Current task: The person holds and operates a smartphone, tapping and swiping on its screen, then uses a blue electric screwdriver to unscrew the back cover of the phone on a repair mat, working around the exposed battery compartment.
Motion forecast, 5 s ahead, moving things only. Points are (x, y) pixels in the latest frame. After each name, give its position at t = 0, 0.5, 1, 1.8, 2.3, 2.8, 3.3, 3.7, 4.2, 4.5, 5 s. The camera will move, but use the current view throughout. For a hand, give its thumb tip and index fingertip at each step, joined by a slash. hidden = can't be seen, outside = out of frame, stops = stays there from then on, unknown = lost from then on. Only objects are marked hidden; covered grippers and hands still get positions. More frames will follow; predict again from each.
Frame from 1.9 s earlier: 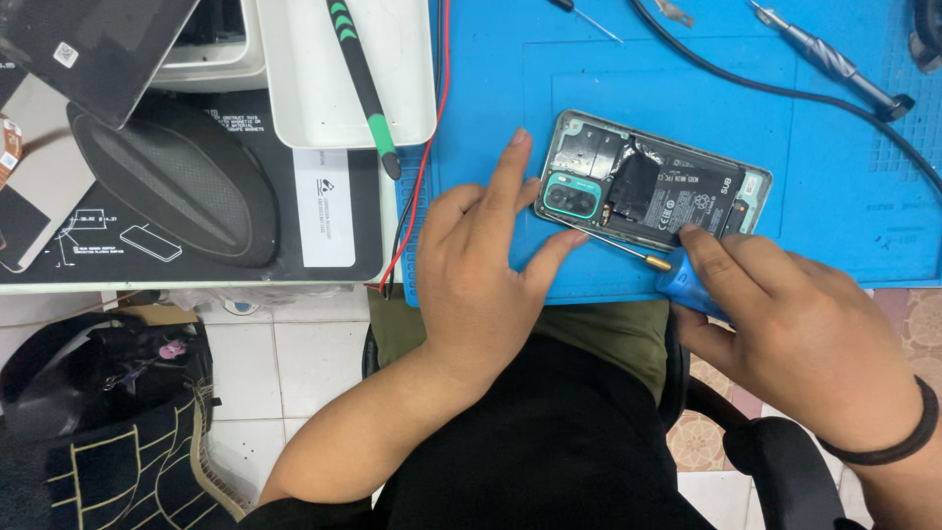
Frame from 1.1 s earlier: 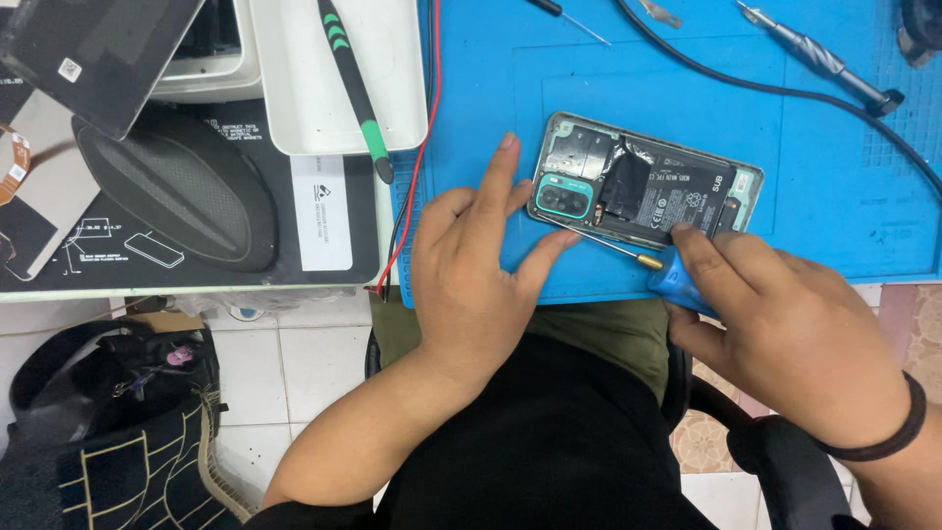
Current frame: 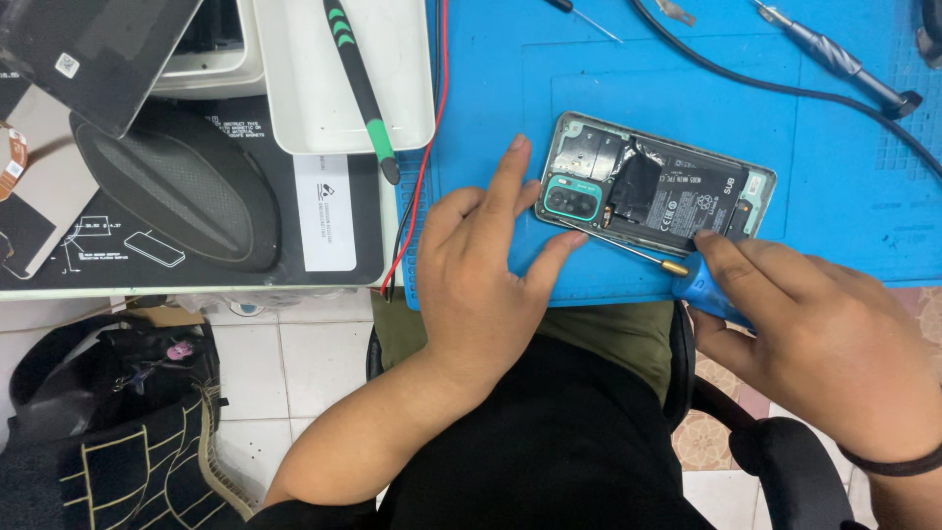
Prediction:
blue electric screwdriver: (717, 293) (716, 293) (711, 291) (670, 409) (690, 411) (646, 403) (663, 409) (652, 406) (651, 401) (625, 418) (594, 436)
left hand: (580, 236)/(517, 142) (581, 240)/(522, 145) (579, 239)/(532, 149) (519, 414)/(554, 377) (455, 420)/(468, 400) (510, 404)/(515, 397) (403, 341)/(392, 348) (312, 270)/(312, 272) (297, 275)/(293, 274) (436, 388)/(444, 368) (462, 428)/(463, 418)
right hand: (695, 324)/(704, 239) (694, 325)/(706, 239) (688, 327)/(701, 242) (656, 444)/(620, 364) (678, 439)/(643, 386) (635, 434)/(603, 385) (653, 436)/(620, 384) (638, 436)/(614, 383) (640, 428)/(612, 372) (606, 441)/(580, 387) (573, 460)/(551, 409)

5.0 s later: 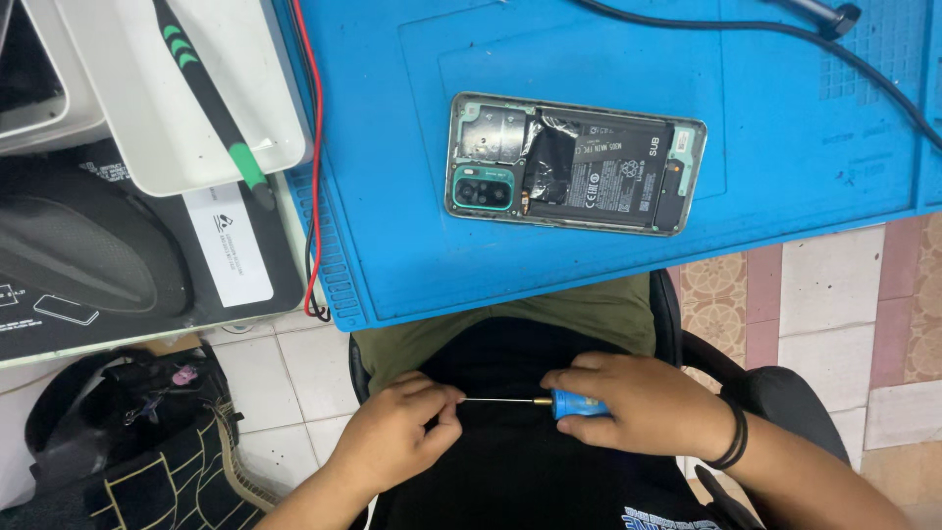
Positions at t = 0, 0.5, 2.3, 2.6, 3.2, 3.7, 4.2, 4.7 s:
smartphone with exposed battery and teal camera: (574, 163) (574, 163) (574, 163) (574, 163) (540, 151) (487, 161) stops
blue electric screwdriver: (586, 405) (602, 406) (601, 347) (598, 346) (599, 355) (613, 377) (643, 429) (627, 433)
left hand: (454, 416)/(455, 406) (368, 360)/(367, 346) unknown
right hand: (566, 432)/(541, 383) (584, 426)/(558, 377) (555, 334)/(547, 332) (553, 333)/(545, 332) (540, 330)/(539, 340) (589, 387)/(558, 346) (644, 428)/(606, 353) (619, 419)/(587, 364)

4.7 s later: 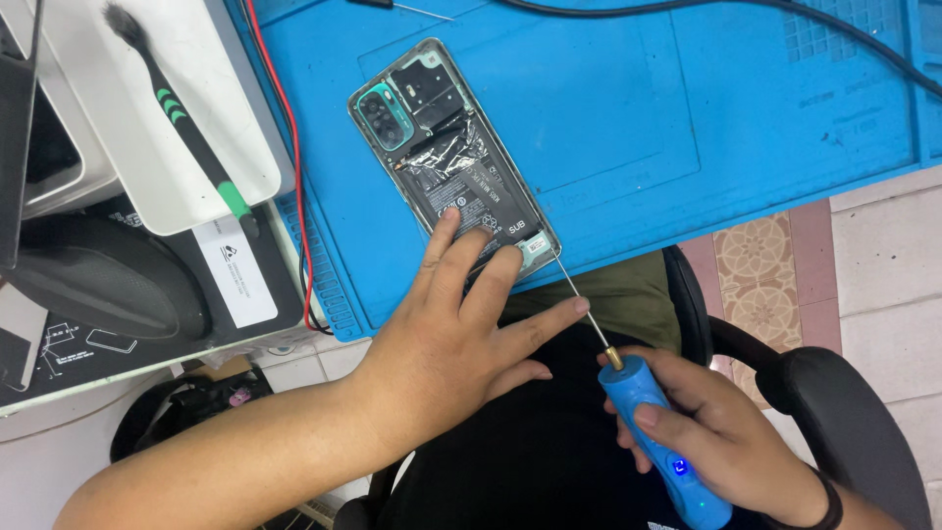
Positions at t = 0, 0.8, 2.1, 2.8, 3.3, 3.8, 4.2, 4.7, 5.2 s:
blue electric screwdriver: (656, 428) (653, 433) (656, 450) (654, 441) (653, 424) (649, 417) (649, 413) (650, 399) (644, 392)
left hand: (545, 379)/(587, 306) (545, 379)/(578, 308) (554, 373)/(573, 294) (560, 369)/(580, 292) (560, 368)/(572, 284) (563, 362)/(569, 275) (566, 359)/(571, 270) stops
right hand: (645, 414)/(610, 360) (637, 435)/(611, 348) (651, 458)/(623, 371) (645, 448)/(624, 364) (633, 424)/(614, 338) (629, 421)/(613, 330) (628, 415)/(613, 327) (629, 403)/(614, 313) (623, 395)/(608, 310)

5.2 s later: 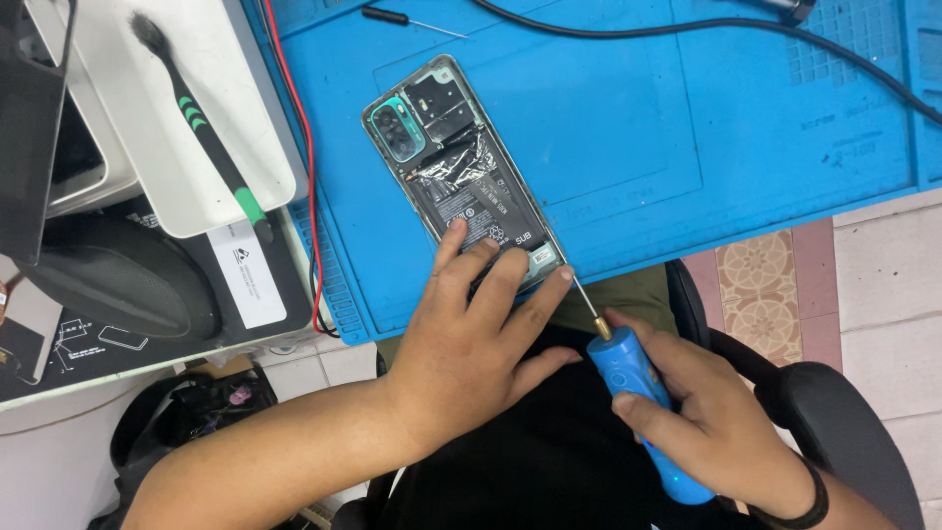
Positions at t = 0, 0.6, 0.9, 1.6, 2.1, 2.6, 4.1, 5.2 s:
blue electric screwdriver: (643, 402) (647, 395) (646, 387) (639, 370) (632, 366) (646, 363) (635, 356) (627, 356)
left hand: (569, 362)/(571, 275) (573, 359)/(575, 272) (572, 359)/(574, 271) (572, 356)/(571, 264) (574, 355)/(568, 257) (573, 354)/(570, 253) (554, 329)/(557, 240) (554, 329)/(555, 242)
right hand: (622, 404)/(609, 319) (626, 396)/(610, 306) (619, 387)/(607, 303) (612, 371)/(605, 288) (607, 364)/(604, 281) (624, 366)/(630, 288) (611, 354)/(608, 291) (603, 354)/(600, 295)

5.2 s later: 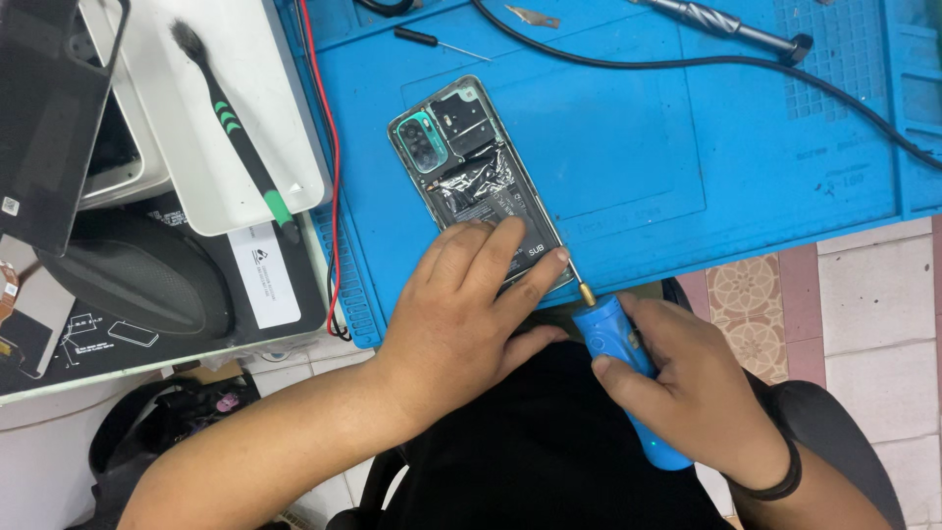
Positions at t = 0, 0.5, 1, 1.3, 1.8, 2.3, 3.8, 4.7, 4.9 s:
blue electric screwdriver: (626, 370) (625, 367) (641, 341) (628, 347) (625, 349) (624, 353) (633, 313) (638, 308) (641, 305)
left hand: (556, 341)/(561, 255) (558, 341)/(561, 251) (559, 330)/(566, 237) (559, 330)/(564, 240) (562, 329)/(564, 237) (562, 332)/(560, 240) (574, 328)/(562, 221) (578, 328)/(568, 218) (583, 326)/(570, 216)
right hand: (602, 367)/(600, 310) (599, 362)/(597, 305) (611, 345)/(628, 276) (603, 345)/(612, 280) (598, 343)/(607, 284) (600, 350)/(608, 279) (602, 318)/(619, 244) (608, 310)/(622, 242) (615, 307)/(627, 240)

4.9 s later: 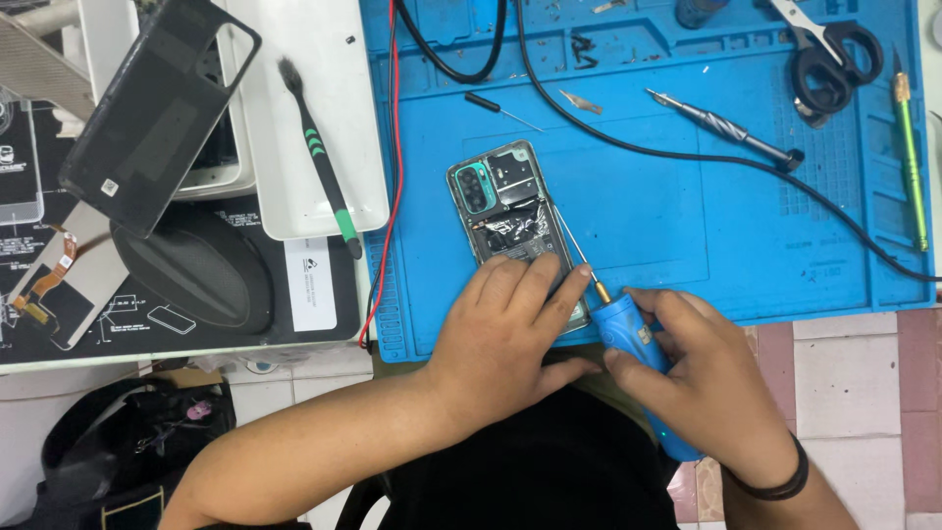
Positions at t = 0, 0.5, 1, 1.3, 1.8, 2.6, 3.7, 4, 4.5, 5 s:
blue electric screwdriver: (637, 361) (649, 355) (636, 357) (636, 359) (638, 357) (629, 347) (621, 337) (623, 341) (620, 337) (616, 330)
left hand: (583, 373)/(585, 270) (590, 367)/(590, 262) (588, 362)/(590, 259) (585, 363)/(579, 259) (585, 362)/(579, 256) (586, 360)/(577, 257) (586, 355)/(574, 251) (585, 355)/(573, 253) (583, 354)/(573, 249) (579, 347)/(568, 246)
right hand: (613, 360)/(629, 299) (622, 351)/(633, 297) (614, 355)/(627, 302) (614, 355)/(626, 300) (614, 356)/(626, 297) (602, 345)/(621, 290) (596, 332)/(615, 282) (597, 338)/(614, 284) (593, 331)/(611, 281) (588, 325)/(605, 276)

